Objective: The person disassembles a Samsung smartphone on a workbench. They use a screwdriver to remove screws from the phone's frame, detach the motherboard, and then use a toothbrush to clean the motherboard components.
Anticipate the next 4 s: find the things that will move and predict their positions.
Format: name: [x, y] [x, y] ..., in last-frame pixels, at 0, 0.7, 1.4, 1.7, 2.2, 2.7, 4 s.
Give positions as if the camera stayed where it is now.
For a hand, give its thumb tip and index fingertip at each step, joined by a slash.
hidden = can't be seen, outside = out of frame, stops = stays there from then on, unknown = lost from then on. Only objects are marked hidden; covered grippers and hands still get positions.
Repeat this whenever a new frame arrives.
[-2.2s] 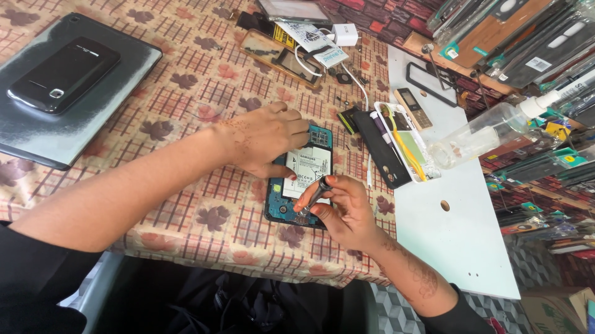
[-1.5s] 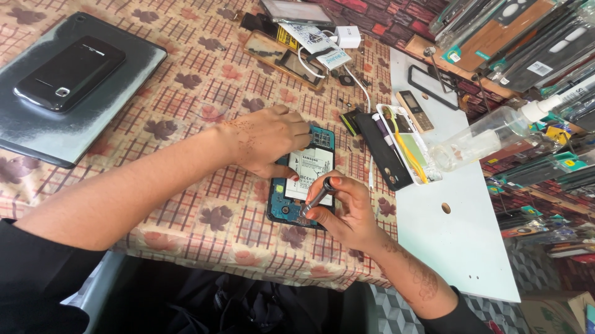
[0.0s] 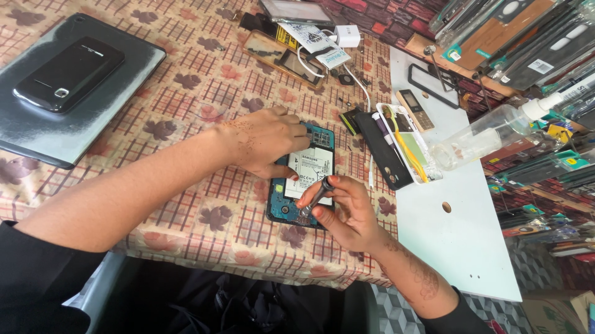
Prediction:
left hand: [288, 180]/[292, 150] [289, 182]/[296, 148] [287, 206]/[310, 194] [286, 224]/[302, 210] stops
right hand: [314, 213]/[326, 175] [311, 219]/[340, 181] [321, 218]/[334, 180] [325, 206]/[342, 173] [326, 207]/[343, 173] [325, 207]/[340, 174] [318, 223]/[333, 194]

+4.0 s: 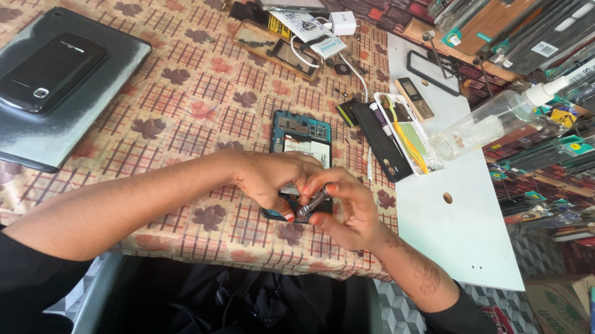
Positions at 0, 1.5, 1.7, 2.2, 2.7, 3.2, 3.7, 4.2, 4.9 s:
silver precision screwdriver: [314, 202] [334, 192] [353, 177] [363, 176] [364, 177] [349, 164] [330, 148] [308, 141] [313, 74]
left hand: [286, 222]/[299, 209] [292, 224]/[302, 215] [296, 221]/[304, 214] [295, 215]/[300, 215] [285, 222]/[312, 210] [254, 133]/[283, 127] [240, 115]/[242, 119] [240, 118]/[243, 115] [277, 146]/[278, 111]
right hand: [315, 220]/[328, 191] [337, 198]/[375, 148] [353, 183]/[392, 141] [363, 181]/[405, 147] [363, 186]/[402, 149] [345, 174]/[384, 143] [316, 173]/[347, 125] [313, 176]/[301, 108] [300, 96]/[337, 48]

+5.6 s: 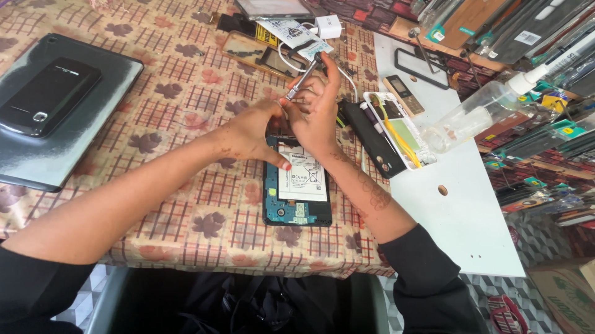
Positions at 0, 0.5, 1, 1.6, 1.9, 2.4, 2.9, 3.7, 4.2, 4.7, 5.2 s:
silver precision screwdriver: [299, 82] [328, 79] [333, 78] [334, 79] [334, 78] [333, 79] [327, 78] [299, 89] [302, 88] [328, 71] [335, 118]
blue phone motherboard: [271, 173] [271, 173] [271, 173] [284, 189] [283, 188] [284, 184] [274, 173] stops
left hand: [284, 169]/[279, 126] [252, 222]/[286, 173] [263, 214]/[266, 158] [265, 210]/[252, 168] [267, 210]/[249, 174] [270, 210]/[257, 165] [277, 166]/[256, 117] [277, 161]/[269, 122] [269, 122]/[269, 118] [232, 117]/[234, 111] [259, 141]/[257, 101]
right hand: [285, 101]/[324, 55] [307, 93]/[359, 57] [307, 93]/[359, 58] [311, 93]/[361, 58] [311, 93]/[361, 57] [308, 90]/[359, 57] [304, 98]/[350, 57] [281, 106]/[315, 59] [280, 103]/[323, 58] [316, 85]/[331, 47] [318, 146]/[311, 104]

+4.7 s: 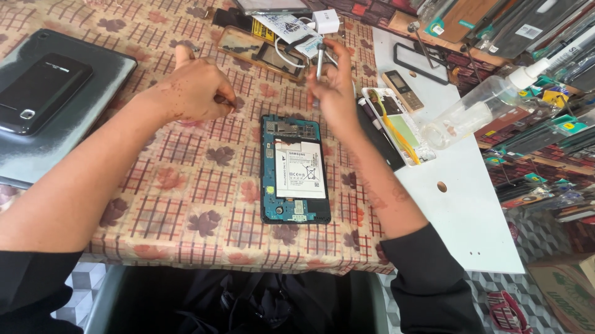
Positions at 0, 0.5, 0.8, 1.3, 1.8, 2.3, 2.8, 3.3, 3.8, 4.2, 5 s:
silver precision screwdriver: [319, 65] [327, 113] [329, 111] [327, 110] [320, 108] [333, 133] [320, 118] [320, 118] [320, 118] [320, 118] [330, 106]
blue phone motherboard: [269, 170] [269, 170] [269, 170] [269, 170] [268, 169] [265, 164] [245, 152] [239, 152] [229, 131] [223, 127] [242, 148]
black Samsung phone frame with white battery: [295, 169] [295, 169] [295, 169] [295, 169] [295, 169] [295, 169] [295, 169] [295, 169] [294, 169] [291, 147] [295, 96]
left hand: [226, 114]/[228, 108] [253, 138]/[250, 97] [274, 165]/[281, 113] [278, 166]/[285, 109] [275, 165]/[281, 120] [274, 142]/[279, 97] [266, 109]/[271, 85] [260, 102]/[269, 88] [245, 77]/[251, 53] [235, 73]/[247, 44] [262, 97]/[266, 90]
right hand: [310, 80]/[324, 41] [313, 142]/[306, 99] [312, 142]/[305, 101] [306, 130]/[305, 106] [310, 116]/[304, 107] [321, 111]/[320, 99] [296, 136]/[298, 105] [291, 134]/[295, 107] [309, 228]/[254, 147] [302, 204]/[256, 140] [324, 122]/[330, 102]

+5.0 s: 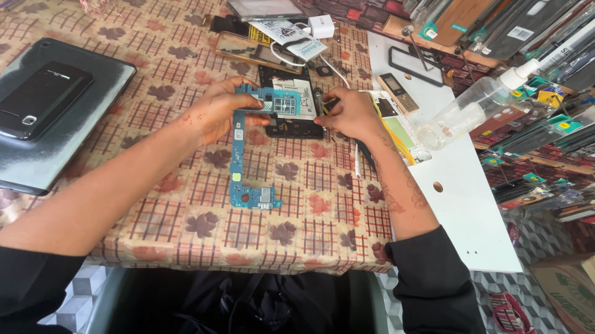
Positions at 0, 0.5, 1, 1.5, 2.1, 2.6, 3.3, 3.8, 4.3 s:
silver precision screwdriver: [322, 108] [305, 141] [305, 141] [305, 141] [300, 141] [340, 135] hidden hidden hidden
blue phone motherboard: [238, 151] [250, 203] [252, 198] [252, 198] [246, 196] [243, 187] [234, 169] [242, 162] [266, 167]
yellow toothbrush: [392, 135] [392, 135] [388, 129] [317, 124] [315, 126] [345, 110] [304, 111] [306, 106] [337, 76]
left hand: [257, 100]/[262, 93] [279, 159]/[284, 151] [282, 150]/[285, 146] [281, 150]/[281, 147] [278, 151]/[280, 146] [275, 140]/[281, 138] [262, 123]/[265, 121] [268, 115]/[270, 113] [272, 121]/[279, 114]
right hand: [320, 124]/[326, 104] [361, 101]/[370, 104] [386, 127]/[387, 114] [322, 149]/[318, 109] [314, 153]/[304, 106] [338, 138]/[342, 96] [303, 137]/[294, 110] [298, 120]/[296, 100] [336, 96]/[328, 80]

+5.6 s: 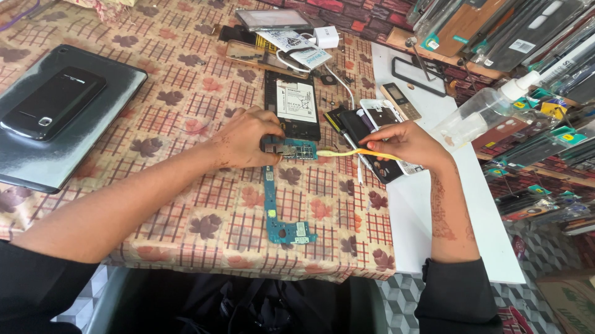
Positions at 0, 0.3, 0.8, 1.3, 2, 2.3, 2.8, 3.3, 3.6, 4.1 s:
yellow toothbrush: [358, 151] [353, 164] [345, 158] [355, 145] [349, 157] [349, 157] [349, 148] [342, 148] [332, 148] [331, 147]
left hand: [275, 163]/[278, 140] [277, 159]/[286, 146] [277, 159]/[295, 150] [274, 162]/[292, 154] [275, 163]/[287, 158] [276, 164]/[288, 159] [276, 162]/[288, 159] [277, 162]/[285, 158] stops
right hand: [369, 148]/[361, 141] [371, 168]/[356, 150] [367, 163]/[358, 156] [368, 148]/[363, 140] [360, 158]/[355, 149] [359, 156]/[354, 149] [361, 154]/[355, 147] [352, 151]/[348, 145] [342, 152]/[340, 144] [342, 153]/[339, 145]

